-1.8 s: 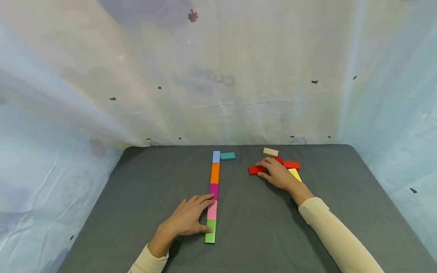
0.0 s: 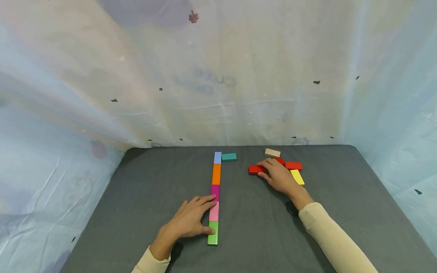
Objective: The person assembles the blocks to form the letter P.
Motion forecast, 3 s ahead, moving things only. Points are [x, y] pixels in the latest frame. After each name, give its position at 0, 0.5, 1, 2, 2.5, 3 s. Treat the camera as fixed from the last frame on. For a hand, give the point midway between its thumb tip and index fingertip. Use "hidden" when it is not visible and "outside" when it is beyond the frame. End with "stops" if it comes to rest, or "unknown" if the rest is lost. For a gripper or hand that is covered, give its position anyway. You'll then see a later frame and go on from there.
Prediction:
red rectangular block: [257, 169] [256, 165] [252, 161] [244, 157] stops
right hand: [256, 170] [255, 166] [250, 162] [242, 159] stops

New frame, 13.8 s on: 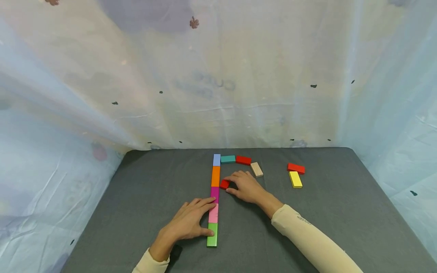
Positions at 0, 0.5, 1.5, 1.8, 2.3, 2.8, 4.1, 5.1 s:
yellow block: [296, 179] [296, 179] [295, 180] [295, 180] [299, 178] [299, 179] [286, 178] [258, 179]
right hand: [222, 185] [222, 186] [267, 180] [284, 179] [298, 181] [298, 181] [286, 179] [257, 180]

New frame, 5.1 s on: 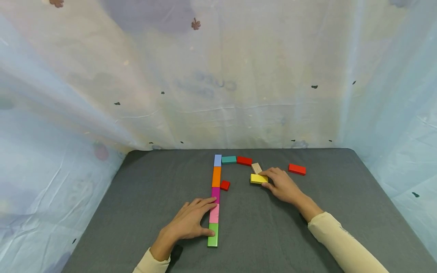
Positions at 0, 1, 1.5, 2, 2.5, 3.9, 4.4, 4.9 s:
yellow block: [259, 179] [238, 185] stops
right hand: [258, 180] [237, 186] [238, 187] [237, 187] [237, 187] [272, 179] [294, 171] [292, 175]

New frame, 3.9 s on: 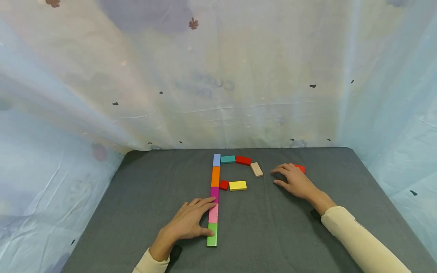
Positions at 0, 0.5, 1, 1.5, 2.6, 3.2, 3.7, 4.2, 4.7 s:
red rectangular block: [300, 168] [296, 168] [293, 171] [287, 168] [287, 166] [282, 169] [274, 173] [264, 177] [256, 180]
right hand: [271, 178] [293, 171] [290, 175] [284, 169] [285, 167] [280, 170] [272, 174] [262, 178] [253, 180]

